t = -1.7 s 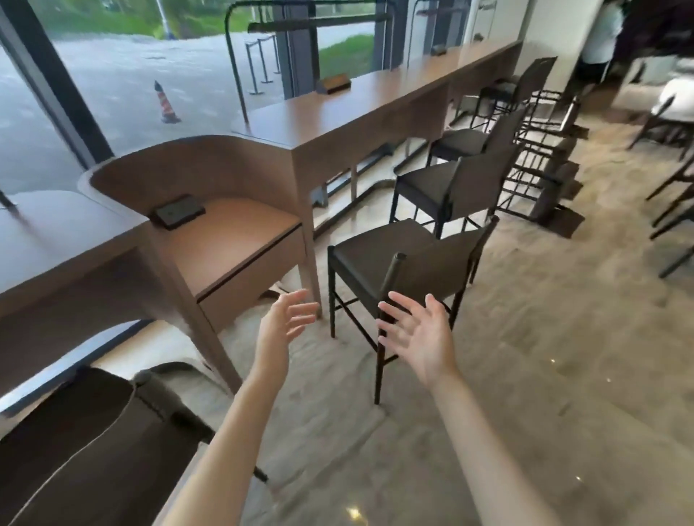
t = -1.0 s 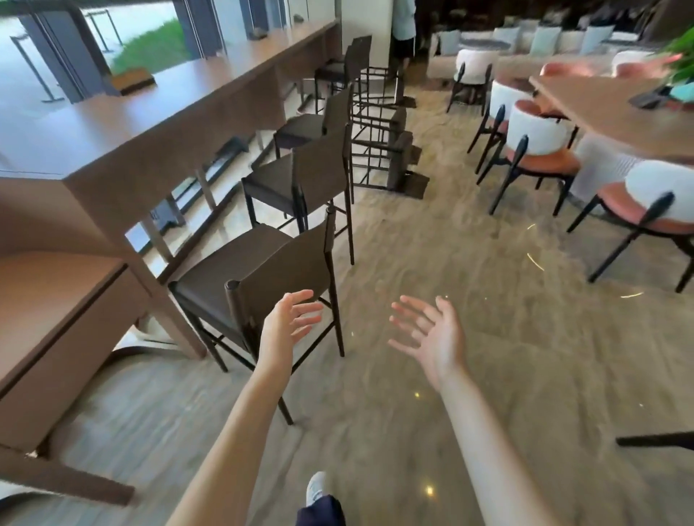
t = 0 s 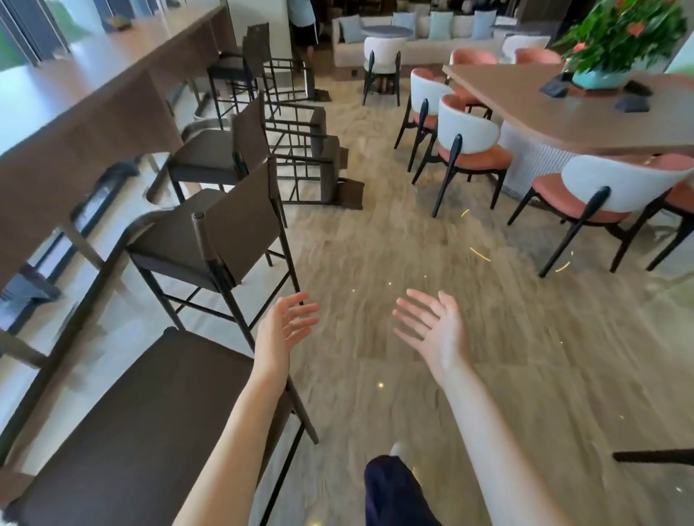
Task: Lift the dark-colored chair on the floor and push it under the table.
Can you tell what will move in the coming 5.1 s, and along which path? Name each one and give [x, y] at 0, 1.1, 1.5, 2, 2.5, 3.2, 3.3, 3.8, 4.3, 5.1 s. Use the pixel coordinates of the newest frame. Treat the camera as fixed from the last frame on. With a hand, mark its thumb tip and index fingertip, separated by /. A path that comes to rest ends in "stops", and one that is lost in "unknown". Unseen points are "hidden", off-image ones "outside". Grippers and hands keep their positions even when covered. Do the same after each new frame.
dark brown bar chair: [327, 174] [327, 174] [327, 174] [327, 174] [327, 174] [327, 174] [327, 174] [327, 174] [327, 174] [307, 176]
left hand: [284, 300]/[309, 297] [347, 147]/[360, 150] [332, 100]/[342, 102] [344, 101]/[353, 104] [362, 81]/[368, 84] [352, 80]/[358, 82] [351, 78]/[357, 80] [354, 109]/[359, 112] [354, 155]/[356, 159] [365, 199]/[365, 202]
right hand: [438, 295]/[406, 294] [429, 144]/[413, 150] [404, 104]/[391, 109] [406, 96]/[395, 101] [415, 75]/[405, 79] [393, 73]/[386, 77] [390, 73]/[383, 77] [387, 105]/[381, 109] [378, 154]/[373, 156] [368, 189]/[367, 188]

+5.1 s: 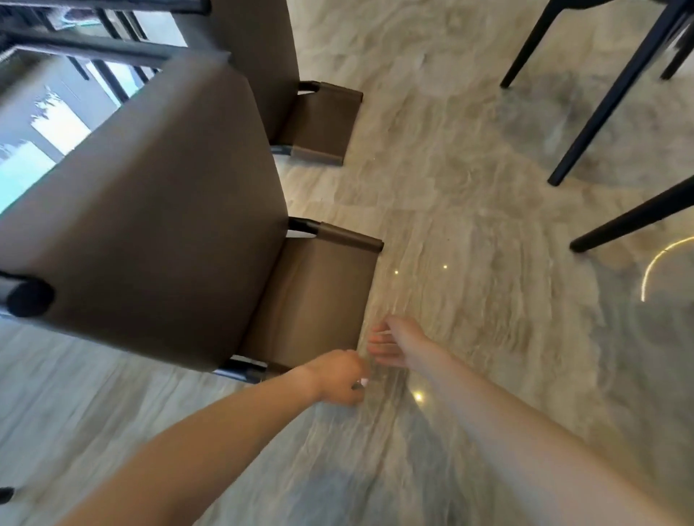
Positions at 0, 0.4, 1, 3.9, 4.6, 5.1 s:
left hand: [358, 390]/[360, 388] [356, 401]/[344, 398] [340, 404]/[333, 395] unknown
right hand: [381, 328]/[375, 333] [368, 341]/[360, 348] [363, 330]/[355, 330] unknown

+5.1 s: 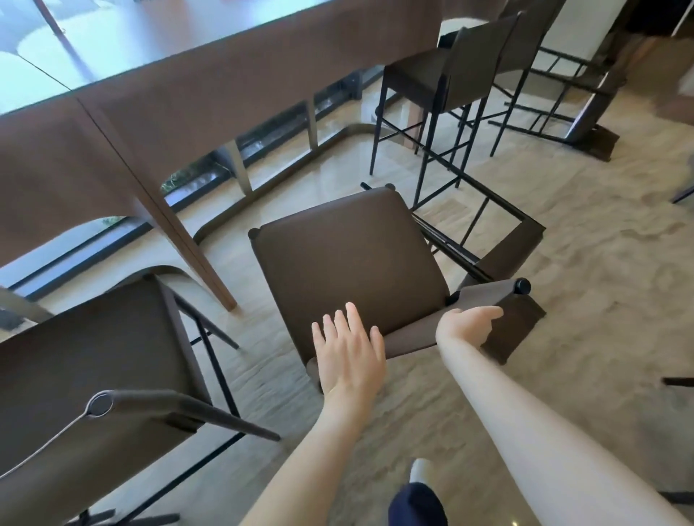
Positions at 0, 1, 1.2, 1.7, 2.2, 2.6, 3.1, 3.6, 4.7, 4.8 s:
dark brown bar chair: [347, 271] [342, 268] [336, 263] [327, 251] [323, 245] [320, 242] [321, 240] [330, 230] stops
left hand: [371, 332]/[346, 319] [382, 324]/[360, 318] [366, 310]/[350, 305] [345, 267]/[335, 271] [337, 249]/[328, 256] [331, 239]/[323, 246] [327, 232]/[319, 240] [285, 183]/[293, 183] [650, 182]/[663, 195] [686, 196]/outside
right hand: [464, 317]/[487, 311] [447, 296]/[420, 282] [435, 280]/[423, 277] [420, 244]/[410, 254] [413, 232]/[413, 240] [406, 224]/[399, 235] [399, 218]/[390, 227] [350, 160]/[339, 180] outside outside

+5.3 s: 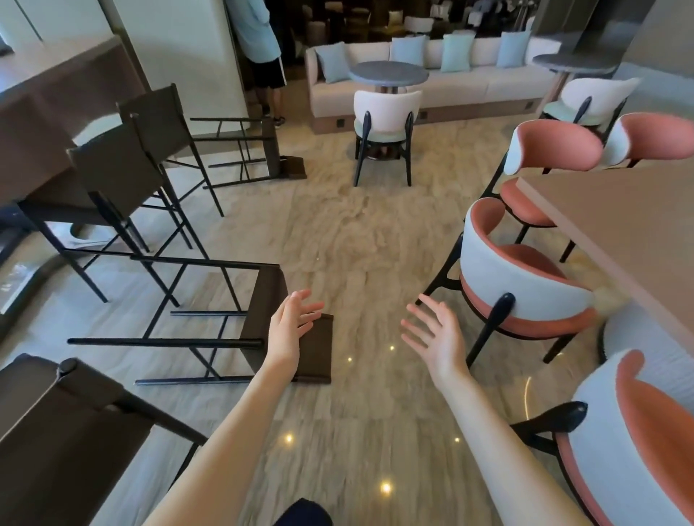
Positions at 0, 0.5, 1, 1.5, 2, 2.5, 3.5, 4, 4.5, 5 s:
left hand: [296, 294]/[314, 292] [302, 268]/[318, 268] [294, 218]/[307, 220] [274, 221]/[285, 225] [280, 272]/[287, 264] [292, 268]/[297, 264] [270, 336]/[278, 334] [300, 341]/[301, 341] [328, 372]/[328, 371] [334, 376]/[336, 374]
right hand: [440, 302]/[419, 297] [422, 267]/[405, 267] [399, 213]/[388, 216] [364, 196]/[354, 202] [322, 203]/[310, 212] [334, 206]/[324, 216] [313, 294]/[307, 300] [319, 310]/[315, 315] [333, 338]/[332, 341] [323, 334]/[324, 337]

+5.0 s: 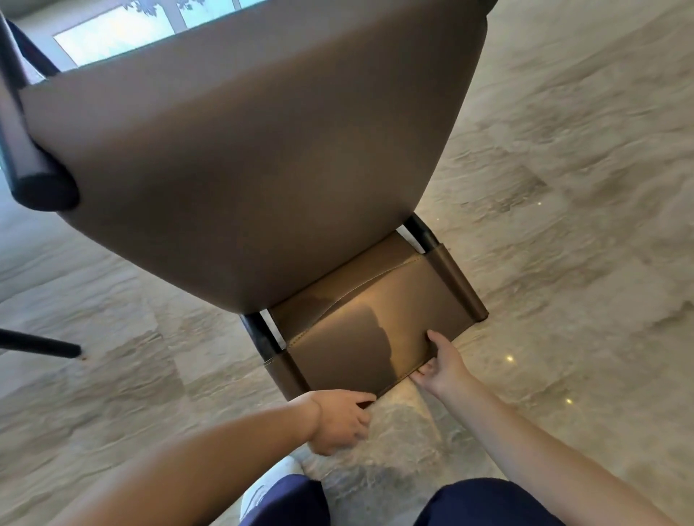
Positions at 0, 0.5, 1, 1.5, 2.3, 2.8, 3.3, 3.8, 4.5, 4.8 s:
dark brown bar chair: [276, 152] [258, 145] [177, 3] outside hidden hidden outside outside outside outside
left hand: [340, 447]/[354, 439] [320, 444]/[315, 430] [267, 496]/[271, 481] outside unknown
right hand: [422, 332]/[416, 339] [430, 335]/[420, 337] [438, 291]/[428, 291] outside unknown

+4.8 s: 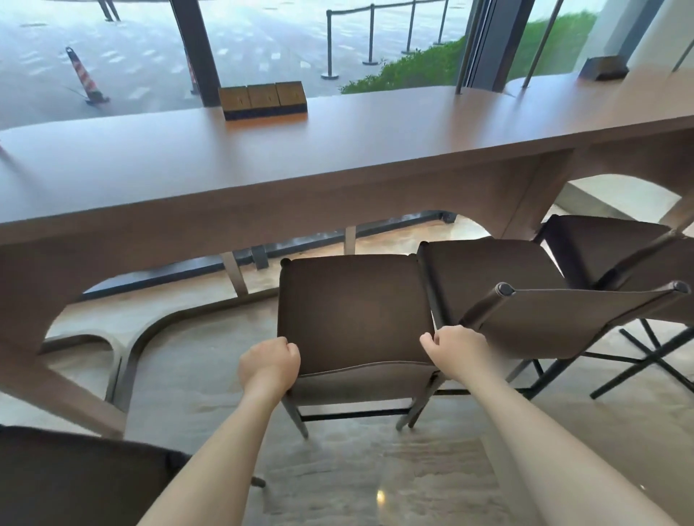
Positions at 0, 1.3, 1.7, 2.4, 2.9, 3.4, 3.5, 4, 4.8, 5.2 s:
dark brown bar chair: [356, 317] [360, 287] [360, 287] [360, 287] [360, 287] [360, 287] [360, 287] [360, 287] hidden hidden
left hand: [283, 343]/[284, 360] [287, 266]/[299, 277] [290, 224]/[307, 229] [610, 362]/[624, 374] outside outside outside outside outside outside
right hand: [428, 331]/[447, 356] [424, 254]/[411, 264] [447, 236]/[420, 243] outside outside outside outside outside outside outside

